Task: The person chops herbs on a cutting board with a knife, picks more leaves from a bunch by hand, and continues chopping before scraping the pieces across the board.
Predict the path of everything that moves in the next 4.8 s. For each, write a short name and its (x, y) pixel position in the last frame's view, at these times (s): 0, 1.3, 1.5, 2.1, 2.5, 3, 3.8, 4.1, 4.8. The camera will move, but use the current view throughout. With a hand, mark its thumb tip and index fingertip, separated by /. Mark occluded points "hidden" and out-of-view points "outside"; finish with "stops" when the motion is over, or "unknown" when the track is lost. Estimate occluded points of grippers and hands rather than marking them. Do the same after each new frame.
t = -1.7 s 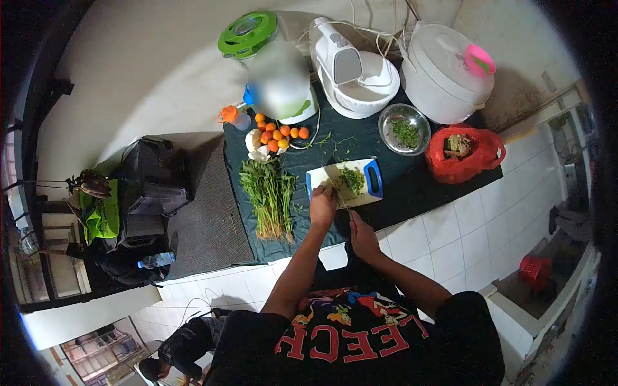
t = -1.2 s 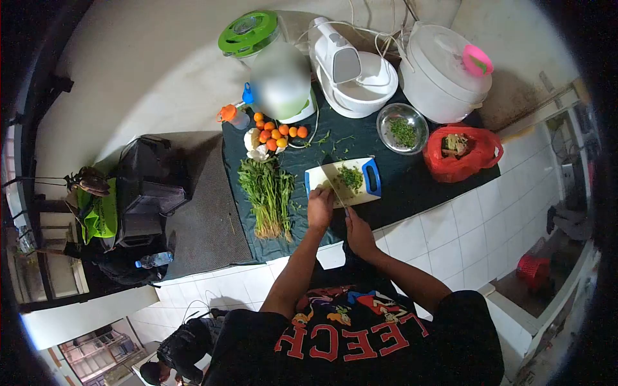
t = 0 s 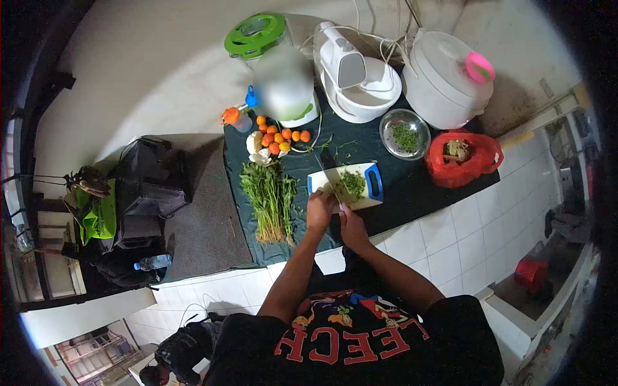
kitchen knife with purple handle: (333, 180) (330, 181) (346, 180) (344, 201) (340, 201) (348, 206) stops
small bundle of herb sprigs: (325, 143) (325, 143) (325, 143) (325, 143) (327, 141) (325, 149) (335, 155) stops
left hand: (332, 196)/(332, 192) (331, 195)/(329, 191) (336, 192)/(335, 189) (318, 163)/(320, 160) (321, 146)/(325, 139) (324, 149)/(323, 146) (335, 156)/(334, 154) stops
right hand: (342, 210)/(343, 200) (343, 206)/(344, 199) (358, 206)/(359, 196) (363, 215)/(360, 204) (364, 211)/(364, 204) (351, 142)/(350, 136) (339, 152)/(341, 152) (340, 153)/(341, 153) (342, 148)/(345, 145)

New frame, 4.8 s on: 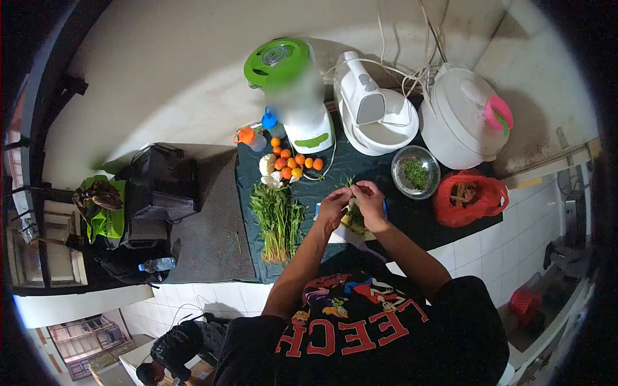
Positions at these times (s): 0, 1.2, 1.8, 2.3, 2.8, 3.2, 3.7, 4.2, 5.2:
small bundle of herb sprigs: (350, 187) (346, 205) (347, 202) (345, 201) (344, 203) (341, 213) (345, 203) (344, 201) (336, 221)
left hand: (349, 189)/(348, 187) (343, 206)/(343, 202) (344, 203)/(344, 200) (341, 201)/(347, 198) (339, 201)/(338, 198) (337, 213)/(342, 209) (340, 203)/(341, 198) (338, 200)/(340, 195) (335, 219)/(333, 214)
right hand: (353, 184)/(356, 181) (351, 207)/(346, 200) (352, 204)/(350, 198) (351, 201)/(346, 198) (347, 205)/(346, 196) (345, 215)/(341, 208) (350, 204)/(348, 199) (345, 208)/(345, 202) (339, 227)/(336, 217)

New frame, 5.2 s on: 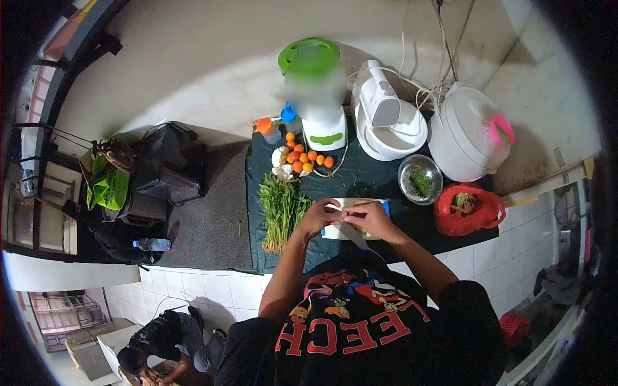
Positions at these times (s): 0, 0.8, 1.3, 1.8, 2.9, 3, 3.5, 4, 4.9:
kitchen knife with purple handle: (355, 236) (355, 236) (347, 229) (361, 219) (354, 214) (354, 214) (351, 218) (350, 211) (348, 212)
small bundle of herb sprigs: (344, 212) (345, 225) (346, 220) (347, 216) (345, 218) stops
left hand: (343, 210)/(341, 207) (344, 227)/(346, 222) (328, 224)/(327, 221) (346, 221)/(346, 218) stops
right hand: (347, 218)/(345, 208) (355, 239)/(350, 228) (362, 244)/(365, 234) (367, 241)/(370, 227) (360, 244)/(362, 224) (361, 246)/(364, 225) (357, 252)/(360, 232) (357, 244)/(359, 224) (353, 245)/(356, 226)

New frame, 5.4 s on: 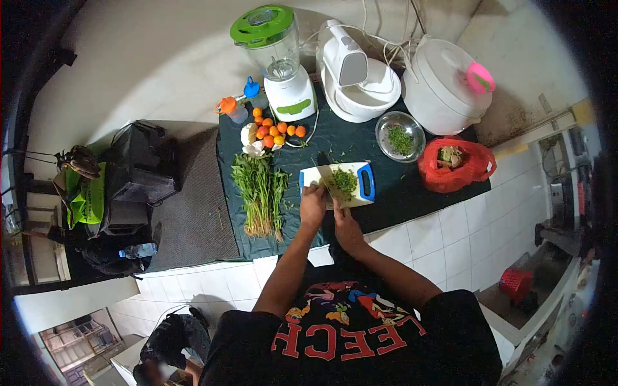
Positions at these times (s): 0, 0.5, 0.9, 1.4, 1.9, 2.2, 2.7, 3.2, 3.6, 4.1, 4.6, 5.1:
kitchen knife with purple handle: (326, 180) (326, 185) (324, 182) (327, 178) (321, 174) (329, 186) (344, 182) (351, 180) (357, 171) (370, 174) (409, 148) hidden
white and blue cutting board: (337, 186) (337, 186) (337, 186) (337, 186) (337, 186) (337, 186) (337, 186) (337, 186) (338, 182) (347, 186) (377, 160) (385, 149)
pile of chopped herbs: (345, 181) (345, 181) (345, 181) (345, 181) (345, 181) (345, 181) (345, 181) (346, 182) (348, 179) (358, 183) (390, 157) (399, 147)
left hand: (325, 191)/(326, 185) (323, 191)/(324, 187) (324, 191)/(323, 187) (323, 196)/(323, 190) (324, 194)/(323, 190) (322, 189)/(322, 185) (311, 192)/(309, 189) (305, 193)/(300, 188) (309, 190)/(304, 186) (317, 187)/(316, 175) (354, 153)/(360, 149) (353, 133)/(365, 134)
right hand: (340, 220)/(337, 196) (340, 222)/(340, 200) (338, 214)/(338, 195) (338, 210)/(339, 190) (335, 208)/(336, 186) (341, 216)/(342, 198) (349, 210)/(351, 196) (371, 194)/(376, 190) (369, 194)/(374, 189) (377, 206)/(384, 195) (411, 180)/(418, 176) (416, 176)/(421, 178)

